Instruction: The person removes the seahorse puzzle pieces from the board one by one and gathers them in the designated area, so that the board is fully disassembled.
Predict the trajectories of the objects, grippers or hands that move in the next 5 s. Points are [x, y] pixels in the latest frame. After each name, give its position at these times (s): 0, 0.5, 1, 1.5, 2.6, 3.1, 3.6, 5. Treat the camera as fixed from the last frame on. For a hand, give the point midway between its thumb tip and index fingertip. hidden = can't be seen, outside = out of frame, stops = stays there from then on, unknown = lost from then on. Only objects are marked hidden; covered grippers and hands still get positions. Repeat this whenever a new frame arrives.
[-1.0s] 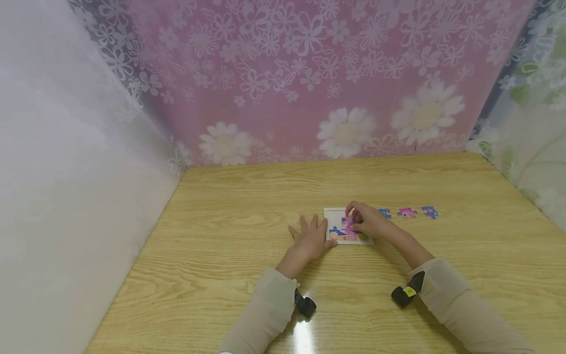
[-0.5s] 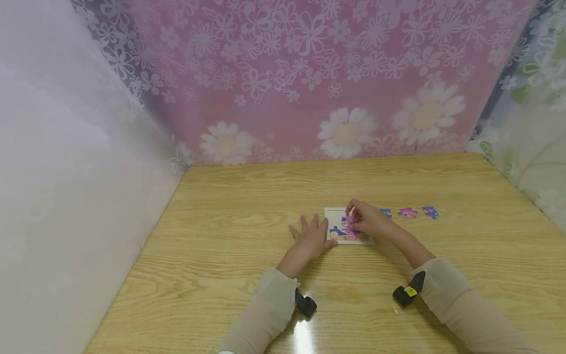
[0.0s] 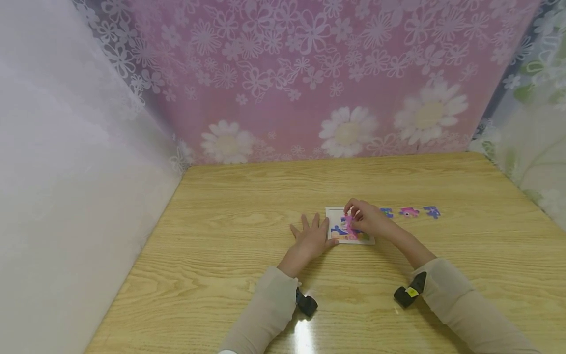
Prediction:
pink puzzle piece: [349, 224] [350, 224] [353, 220] [372, 216] [409, 219] [417, 227] stops
right hand: [354, 218] [354, 216] [358, 212] [376, 209] [412, 213] [420, 219] [422, 221] [420, 224]

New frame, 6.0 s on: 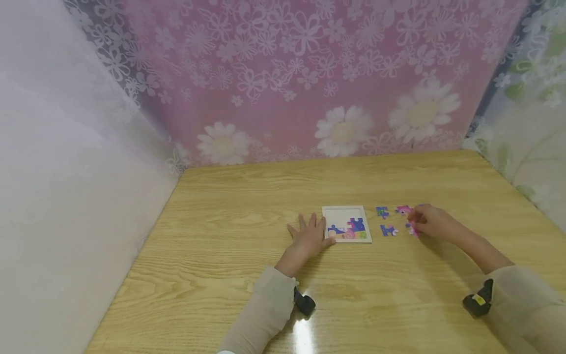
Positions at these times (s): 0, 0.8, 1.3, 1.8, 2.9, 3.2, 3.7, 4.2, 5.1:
right hand: [415, 223] [383, 211] [366, 212] [365, 218] stops

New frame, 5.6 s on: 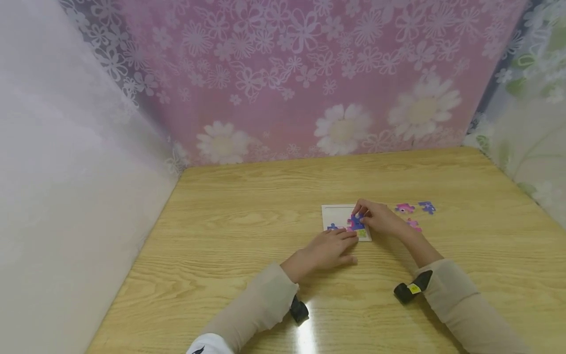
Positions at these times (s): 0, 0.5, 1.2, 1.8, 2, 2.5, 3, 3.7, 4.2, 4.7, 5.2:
blue puzzle piece with pink tab: [357, 222] [361, 213] [383, 209] [417, 207] [428, 208] [437, 214] [435, 223] [435, 224] [439, 227] [436, 227] [433, 225]
left hand: [363, 248] [363, 248] [362, 244] [338, 225] [335, 225] unknown
right hand: [364, 217] [369, 210] [390, 207] [422, 204] [432, 205] [443, 211] [440, 219] stops

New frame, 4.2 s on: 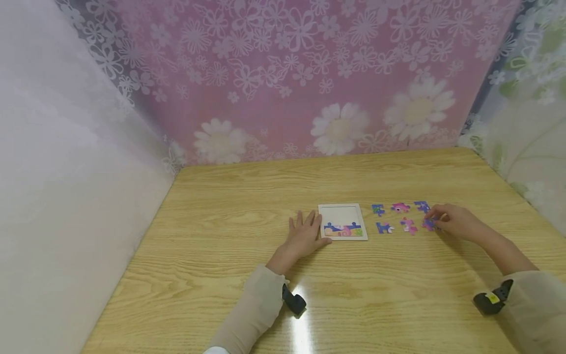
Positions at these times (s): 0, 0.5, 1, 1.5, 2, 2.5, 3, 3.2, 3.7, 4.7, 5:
right hand: [434, 221] [434, 221] [432, 220] [433, 216] [408, 208] [376, 206] [350, 210] [342, 212] [336, 218] [335, 224] [334, 223]

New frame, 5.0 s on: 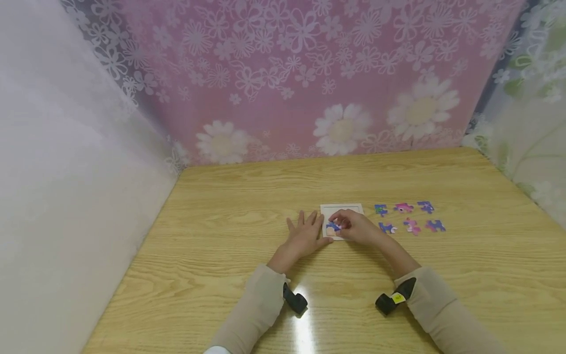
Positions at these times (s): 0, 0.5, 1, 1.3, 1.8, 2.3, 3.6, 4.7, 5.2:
blue and peach corner puzzle piece: [333, 230] [333, 229] [334, 228] [337, 223] [352, 216] [377, 222] [394, 248] stops
right hand: [339, 226] [338, 226] [340, 223] [344, 217] [358, 210] [380, 216] [399, 242] stops

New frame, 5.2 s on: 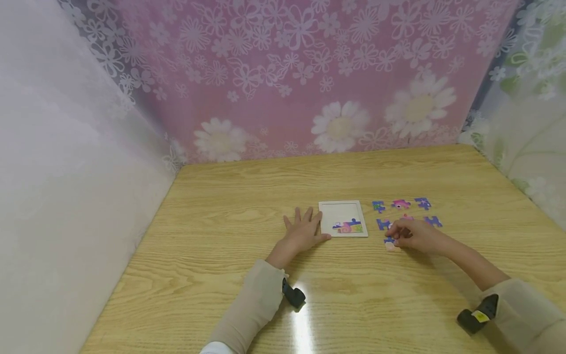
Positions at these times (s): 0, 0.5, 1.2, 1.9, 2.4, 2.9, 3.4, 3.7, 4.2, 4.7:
right hand: [395, 239] [395, 238] [382, 224] [354, 222] [350, 224] stops

